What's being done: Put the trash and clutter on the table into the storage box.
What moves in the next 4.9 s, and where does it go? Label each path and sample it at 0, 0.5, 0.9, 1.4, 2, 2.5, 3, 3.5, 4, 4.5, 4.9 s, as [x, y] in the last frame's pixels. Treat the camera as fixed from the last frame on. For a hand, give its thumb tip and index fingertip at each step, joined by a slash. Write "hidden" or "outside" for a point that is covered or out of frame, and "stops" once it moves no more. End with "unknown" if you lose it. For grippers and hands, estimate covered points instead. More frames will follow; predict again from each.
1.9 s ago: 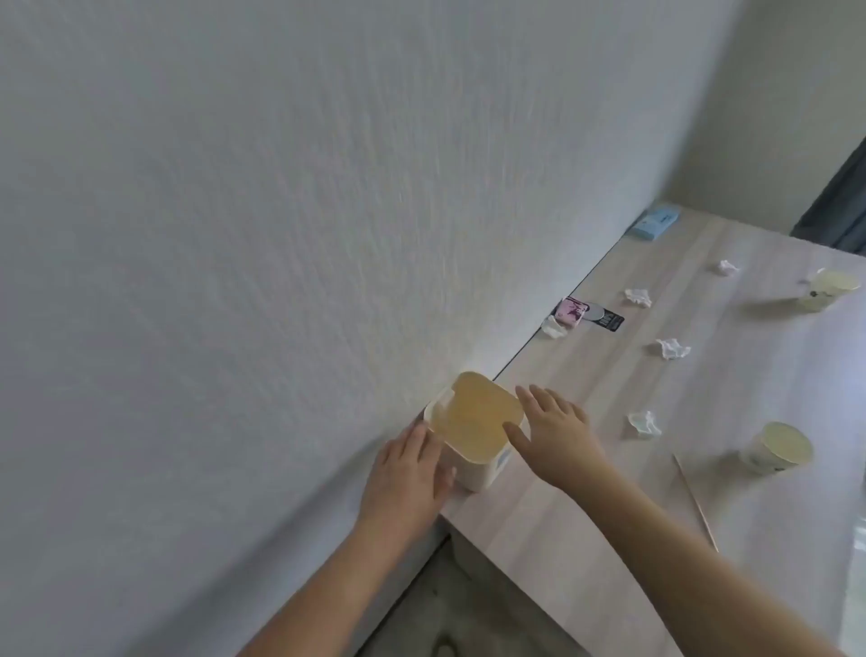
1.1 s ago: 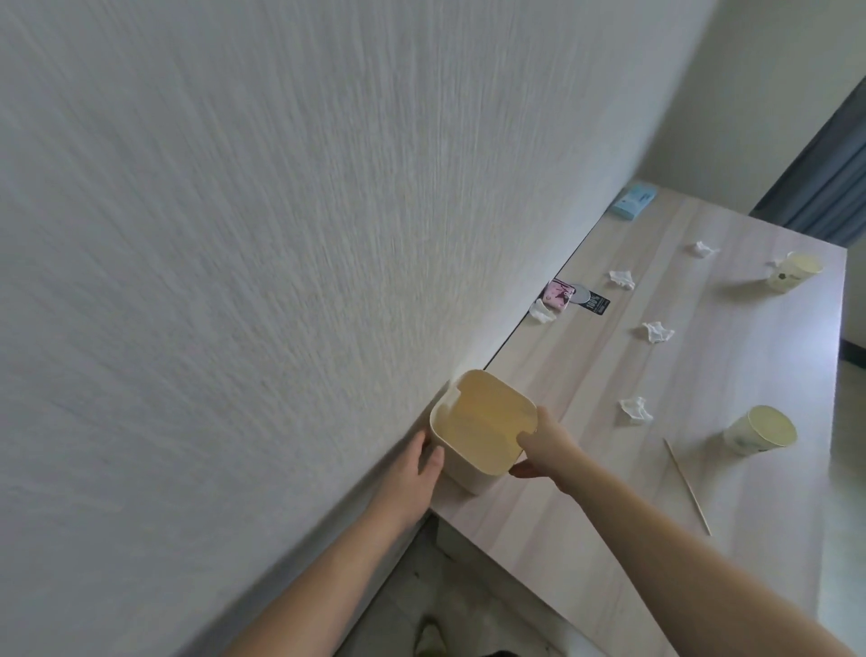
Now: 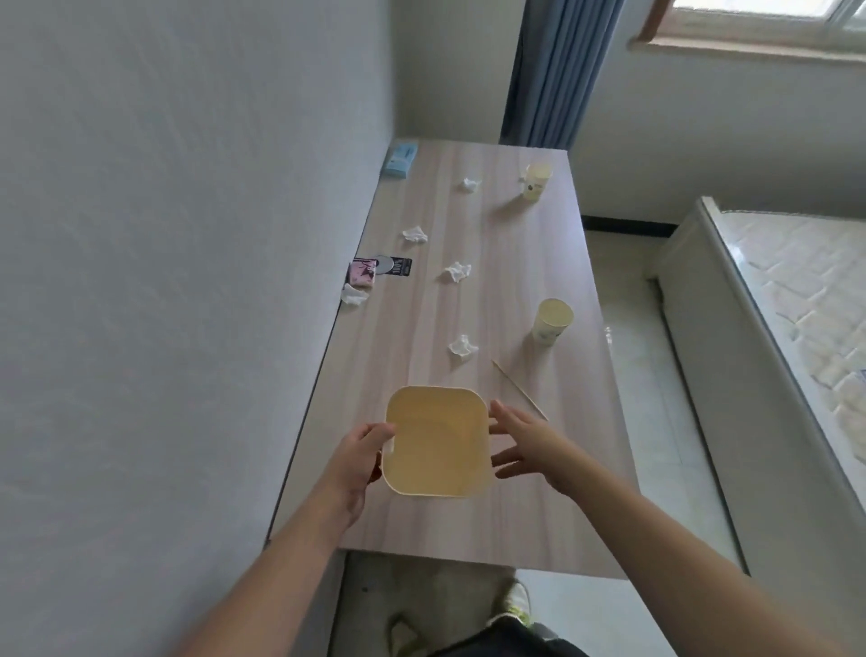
cream plastic storage box: [436, 442] [458, 415] [452, 406] [464, 396] [473, 393] [426, 380] [405, 377] [417, 363] [453, 362] [560, 392] [740, 479]
thin wooden stick: [521, 392] [521, 392] [515, 390] [533, 372] [499, 401] [413, 374] [392, 361] [402, 352] [441, 349] [549, 376] [717, 463]
crumpled white tissue: [463, 347] [463, 347] [463, 347] [463, 347] [463, 347] [463, 347] [467, 368] [467, 320] [506, 370] hidden hidden
left hand: [398, 426]/[398, 435] [425, 408]/[423, 415] [427, 405]/[422, 414] [439, 393]/[432, 405] [454, 386]/[445, 399] [396, 372]/[389, 385] [374, 367]/[364, 381] [386, 352]/[376, 368] [425, 351]/[412, 363] [536, 375]/[518, 378] [724, 451]/[688, 449]
right hand: [487, 404]/[478, 415] [534, 390]/[536, 375] [538, 401]/[533, 399] [553, 384]/[556, 389] [515, 382]/[512, 381] [475, 322]/[468, 316] [473, 363]/[466, 364] [471, 327]/[474, 321] [479, 362]/[479, 352] [648, 405]/[651, 394] [857, 534]/outside

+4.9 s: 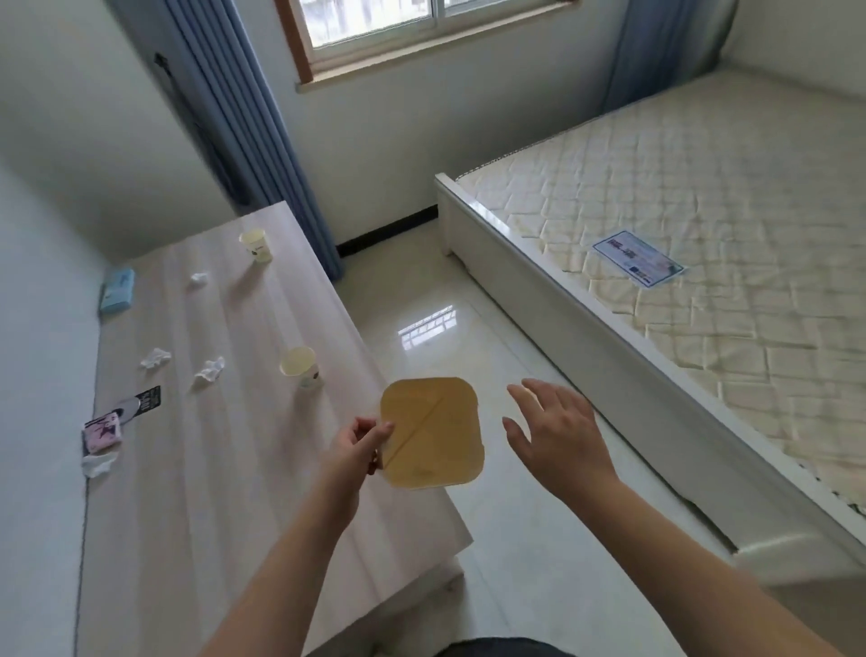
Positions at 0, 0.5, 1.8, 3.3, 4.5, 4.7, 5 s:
cream plastic storage box: [432, 432] [520, 400] [522, 250] [258, 244] [239, 397] [238, 379] [234, 372]
thin wooden stick: [414, 429] [508, 409] [518, 258] [266, 245] [240, 401] [233, 391] [227, 384]
paper cup: [300, 367] [300, 367] [300, 367] [300, 367] [300, 367] [261, 340] [220, 305]
left hand: [394, 425]/[389, 434] [485, 386]/[475, 401] [496, 247]/[493, 263] [246, 254]/[248, 270] [241, 433]/[256, 432] [234, 403]/[246, 424] [229, 401]/[238, 409]
right hand: [511, 423]/[518, 393] [600, 391]/[610, 356] [597, 232]/[595, 209] [325, 230]/[306, 219] [297, 362]/[257, 356] [274, 336]/[229, 329] [237, 298]/[187, 280]

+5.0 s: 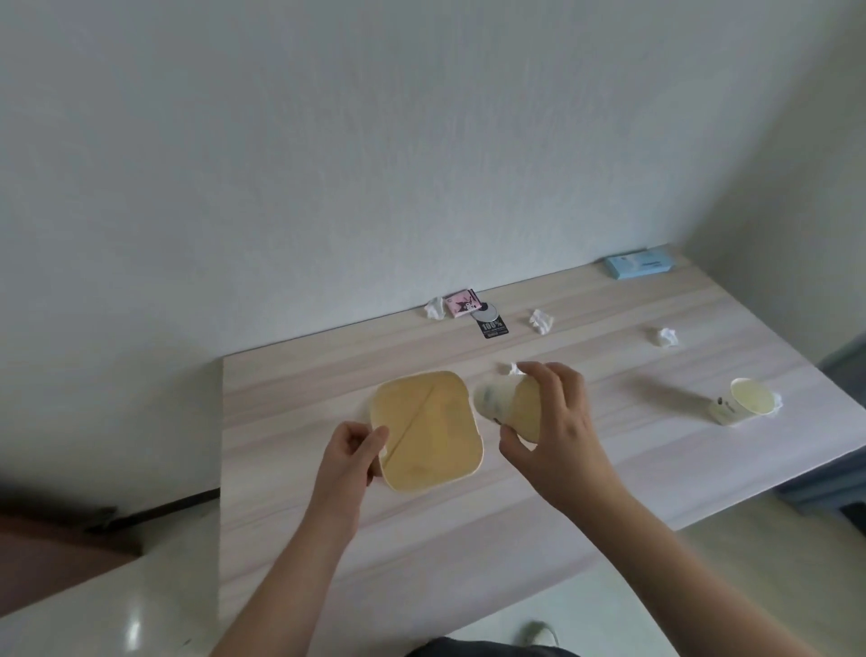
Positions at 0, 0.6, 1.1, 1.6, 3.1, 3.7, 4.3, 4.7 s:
cream plastic storage box: [426, 431] [504, 435] [510, 439] [509, 430] [454, 368] [457, 351] [426, 334] [416, 356]
thin wooden stick: [409, 425] [477, 459] [487, 471] [487, 466] [445, 396] [452, 374] [426, 358] [415, 379]
crumpled white tissue: [516, 368] [516, 368] [516, 368] [516, 368] [516, 368] [510, 379] [438, 326] hidden
paper cup: [511, 404] [480, 424] [474, 430] [468, 432] [425, 380] [428, 367] [401, 355] [390, 377]
left hand: [384, 432]/[372, 443] [472, 423]/[455, 439] [478, 429]/[464, 447] [468, 427]/[461, 445] [417, 372]/[413, 385] [426, 358]/[422, 370] [398, 347]/[396, 360] [385, 370]/[386, 381]
right hand: [506, 431]/[518, 367] [497, 450]/[481, 391] [490, 473]/[480, 404] [556, 411]/[551, 366] [533, 375]/[517, 346] [526, 373]/[508, 371] [446, 318]/[437, 317] [448, 324]/[435, 319]

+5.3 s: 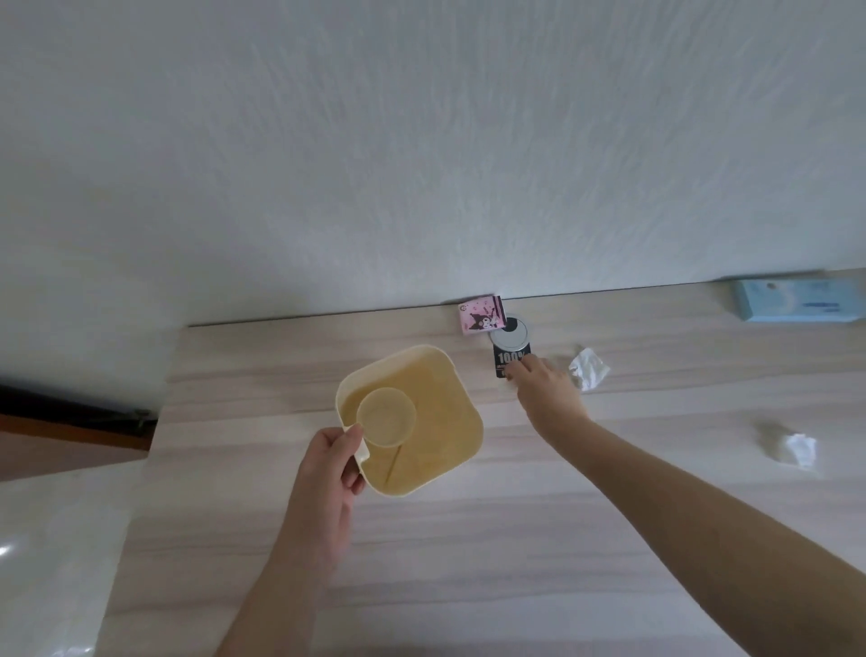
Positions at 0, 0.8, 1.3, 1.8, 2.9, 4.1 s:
cream plastic storage box: [410, 420] [437, 450] [424, 498] [386, 578] outside outside
thin wooden stick: [394, 462] [420, 496] [386, 544] [335, 618] outside outside
crumpled white tissue: [587, 368] [602, 380] [529, 472] [423, 546] hidden hidden
paper cup: [387, 417] [413, 448] [388, 493] [349, 561] [556, 652] outside
left hand: [364, 429]/[349, 452] [386, 462]/[373, 481] [364, 501]/[354, 520] [329, 568]/[313, 580] outside/[500, 635] outside
right hand: [534, 386]/[516, 373] [618, 393]/[616, 382] [536, 484]/[519, 480] [431, 623]/[397, 585] outside outside

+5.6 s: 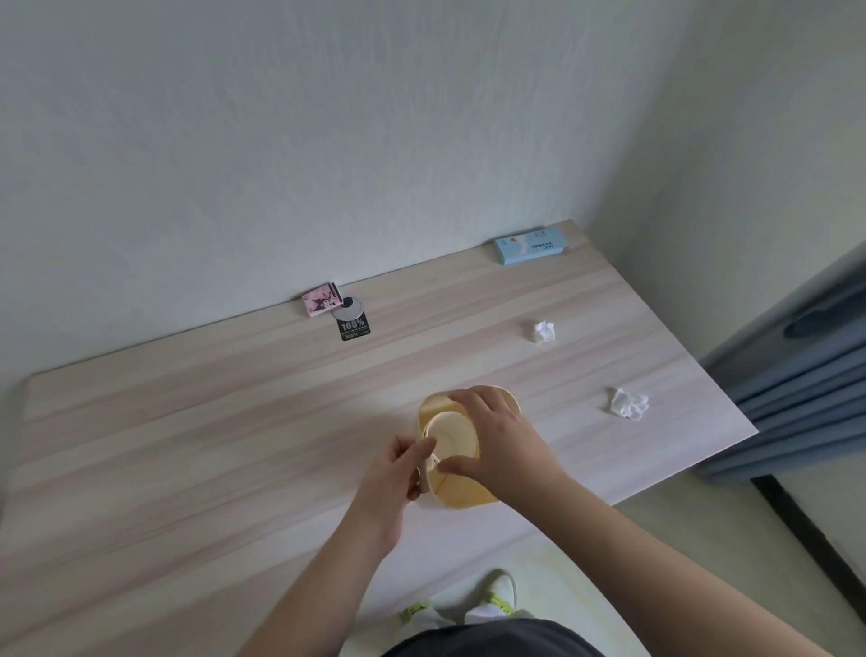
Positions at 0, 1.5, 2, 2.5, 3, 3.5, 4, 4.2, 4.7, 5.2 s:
cream plastic storage box: [467, 448] [516, 346] [501, 341] [485, 344] [477, 342] [460, 341] [363, 366] [317, 387] [262, 377] [264, 378]
thin wooden stick: hidden [499, 376] [489, 371] [473, 375] [469, 371] [448, 374] [351, 402] [303, 423] [248, 410] [253, 413]
crumpled white tissue: [544, 332] [544, 332] [544, 332] [538, 326] [497, 347] hidden hidden hidden hidden hidden
crumpled white tissue: [628, 404] [596, 367] hidden hidden hidden hidden hidden hidden hidden hidden
paper cup: [452, 439] [493, 346] [477, 345] [461, 348] [459, 344] [437, 346] [341, 373] [295, 392] [241, 382] [244, 387]
left hand: [435, 442]/[424, 455] [479, 347]/[473, 358] [470, 347]/[461, 362] [450, 351]/[447, 363] [450, 345]/[444, 358] [429, 347]/[419, 363] [326, 383]/[320, 398] [274, 406]/[273, 422] [221, 399]/[219, 412] [223, 402]/[225, 414]
right hand: [437, 463]/[450, 392] [602, 371]/[590, 371] [544, 340]/[538, 323] [537, 327]/[535, 319] [496, 347]/[483, 335] [489, 312]/[484, 306] [390, 286]/[386, 285] [349, 282]/[344, 282] [326, 312]/[311, 296] [338, 310]/[331, 296]

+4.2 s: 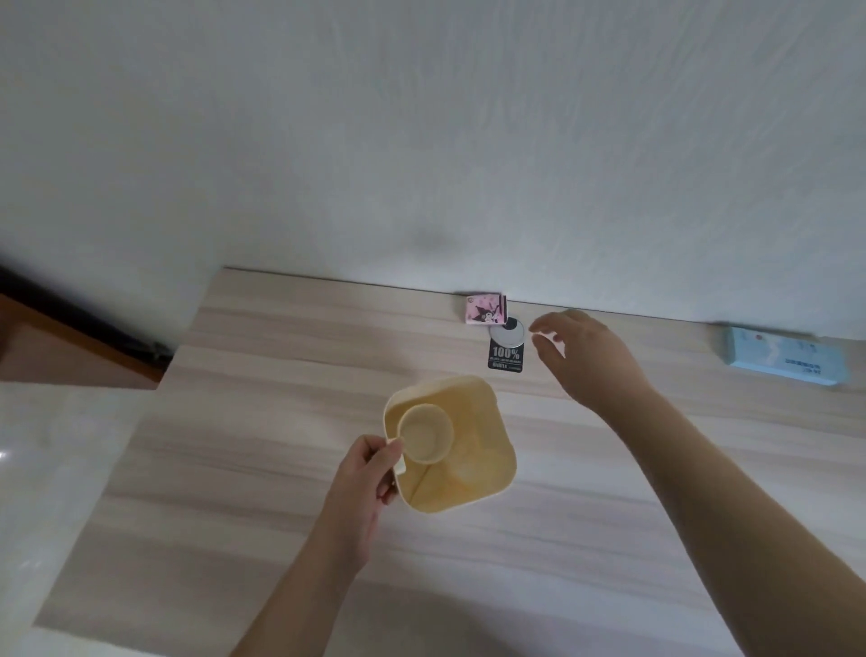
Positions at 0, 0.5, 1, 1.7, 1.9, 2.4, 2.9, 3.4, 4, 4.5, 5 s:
cream plastic storage box: [451, 444] [399, 397] [400, 395] [430, 419] [447, 436] [515, 500] outside outside [823, 601] [862, 515] outside
thin wooden stick: [419, 481] [372, 428] [374, 430] [404, 456] [412, 474] hidden hidden hidden hidden hidden hidden
paper cup: [425, 433] [375, 387] [376, 389] [406, 412] [422, 426] [490, 481] outside outside [785, 562] [830, 494] [854, 461]
small pink cartoon packet: [484, 309] [484, 309] [485, 316] [507, 352] [494, 417] [495, 547] outside outside [773, 633] [840, 559] outside
left hand: [399, 446]/[390, 459] [352, 402]/[345, 414] [353, 404]/[348, 415] [382, 421]/[374, 432] [395, 436]/[385, 443] [462, 487]/[446, 491] outside outside [772, 567]/[718, 555] [814, 499]/[783, 505] [834, 472]/[815, 482]
right hand: [540, 336]/[532, 329] [485, 330]/[477, 303] [497, 329]/[495, 309] [508, 367]/[511, 349] [497, 434]/[491, 411] [559, 564]/[554, 527] outside outside outside outside outside

